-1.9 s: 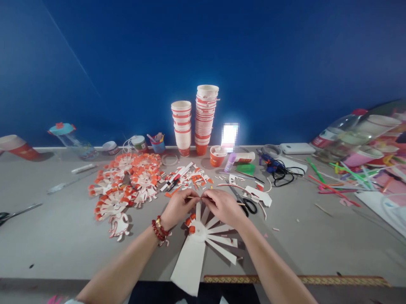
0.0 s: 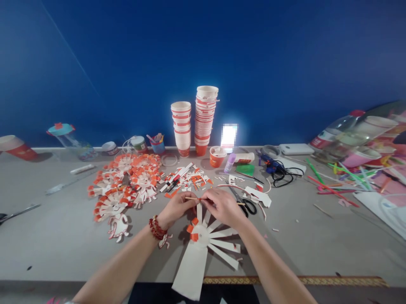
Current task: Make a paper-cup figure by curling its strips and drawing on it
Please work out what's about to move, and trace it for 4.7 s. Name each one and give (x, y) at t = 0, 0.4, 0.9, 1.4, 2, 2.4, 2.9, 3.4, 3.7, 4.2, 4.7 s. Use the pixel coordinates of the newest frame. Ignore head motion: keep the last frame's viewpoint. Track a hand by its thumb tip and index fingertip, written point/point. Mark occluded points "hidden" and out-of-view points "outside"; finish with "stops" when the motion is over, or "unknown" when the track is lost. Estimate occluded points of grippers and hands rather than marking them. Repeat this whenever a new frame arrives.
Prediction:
paper cup cut into radial strips: (201, 236) (200, 237) (200, 235) (200, 234) (200, 230) (200, 229) (198, 225) (197, 226) (195, 224) stops

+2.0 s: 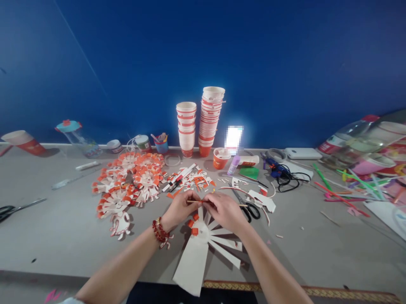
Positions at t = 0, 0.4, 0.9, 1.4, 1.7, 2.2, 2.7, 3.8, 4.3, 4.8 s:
paper cup cut into radial strips: (202, 232) (201, 231) (199, 227) (199, 227) (197, 225) (197, 225) (197, 222) (197, 219) (196, 214) (199, 226)
thin wooden stick: (206, 202) (205, 200) (205, 201) (205, 202) (204, 201) (203, 201) (204, 203) (206, 203) (234, 185) (216, 195)
left hand: (203, 202)/(199, 203) (202, 200)/(199, 206) (203, 202)/(200, 206) (204, 202)/(199, 205) (203, 199)/(198, 206) (201, 204)/(197, 205) (200, 203)/(197, 202) (201, 206)/(202, 201) (197, 200)/(198, 193) (202, 197)/(204, 197)
right hand: (206, 203)/(206, 206) (206, 203)/(206, 206) (207, 202)/(205, 207) (206, 203)/(204, 207) (205, 202)/(204, 208) (202, 204)/(204, 210) (201, 204)/(205, 210) (205, 206)/(205, 210) (232, 187)/(227, 184) (213, 196)/(211, 195)

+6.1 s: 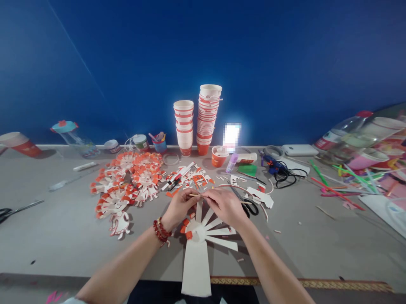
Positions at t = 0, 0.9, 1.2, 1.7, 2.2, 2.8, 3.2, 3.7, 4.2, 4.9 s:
left hand: (203, 196)/(201, 197) (201, 196)/(200, 200) (201, 198)/(200, 203) (203, 198)/(201, 202) (203, 200)/(200, 204) (204, 199)/(198, 207) (203, 201)/(199, 205) stops
right hand: (207, 197)/(202, 198) (206, 196)/(202, 199) (206, 198)/(205, 201) (206, 198)/(204, 201) (206, 200)/(206, 205) (206, 201)/(207, 208) (205, 202)/(204, 205) (205, 203)/(206, 207) (206, 200)/(203, 204) (205, 201)/(204, 204)

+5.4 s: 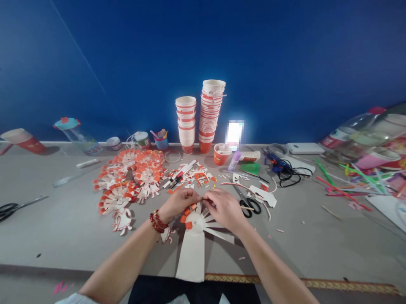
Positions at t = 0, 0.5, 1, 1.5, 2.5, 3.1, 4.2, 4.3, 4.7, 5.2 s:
paper cup cut into radial strips: (196, 224) (195, 223) (196, 223) (196, 223) (203, 222) (201, 220) (198, 213) (198, 214) (193, 215) (194, 221)
thin wooden stick: (207, 200) (207, 201) (207, 201) (207, 201) (215, 201) (213, 202) (213, 198) (215, 197) (235, 184) (211, 193)
left hand: (204, 196)/(199, 203) (204, 199)/(199, 203) (204, 201)/(200, 203) (203, 201)/(199, 207) (207, 200)/(204, 202) (201, 202)/(200, 202) (198, 195)/(199, 196) (198, 193)/(200, 192) (201, 198)/(203, 191) (204, 195)/(206, 195)
right hand: (206, 200)/(207, 203) (205, 199)/(206, 206) (207, 200)/(208, 205) (206, 202)/(207, 208) (209, 200)/(207, 204) (204, 201)/(204, 204) (213, 196)/(210, 197) (212, 196)/(210, 198) (232, 185)/(228, 184) (211, 194)/(206, 192)

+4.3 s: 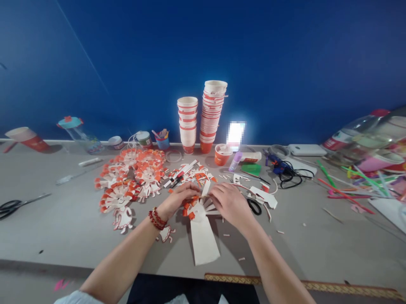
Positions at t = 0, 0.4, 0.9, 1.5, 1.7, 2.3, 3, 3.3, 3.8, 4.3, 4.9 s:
paper cup cut into radial strips: (199, 214) (193, 215) (194, 221) stops
thin wooden stick: (216, 198) (235, 185) (211, 193) (201, 192) (201, 192) (201, 191) (201, 190) (202, 191) (199, 190) (202, 192) (202, 193)
left hand: (199, 193)/(200, 192) (201, 198)/(203, 191) (205, 195)/(206, 195) (205, 197)/(207, 198) (206, 198)/(207, 197) (200, 191)/(198, 189) (200, 190)/(200, 189) (200, 190)/(199, 192) (198, 188)/(199, 192) (203, 192)/(203, 194) (204, 194)/(202, 195)
right hand: (212, 196)/(210, 198) (232, 185)/(229, 184) (212, 194)/(206, 192) (211, 196)/(201, 187) (211, 195)/(201, 188) (209, 194)/(200, 188) (208, 193)/(198, 191) (210, 192)/(200, 191) (207, 194)/(197, 191) (206, 193)/(204, 198) (206, 195)/(206, 200)

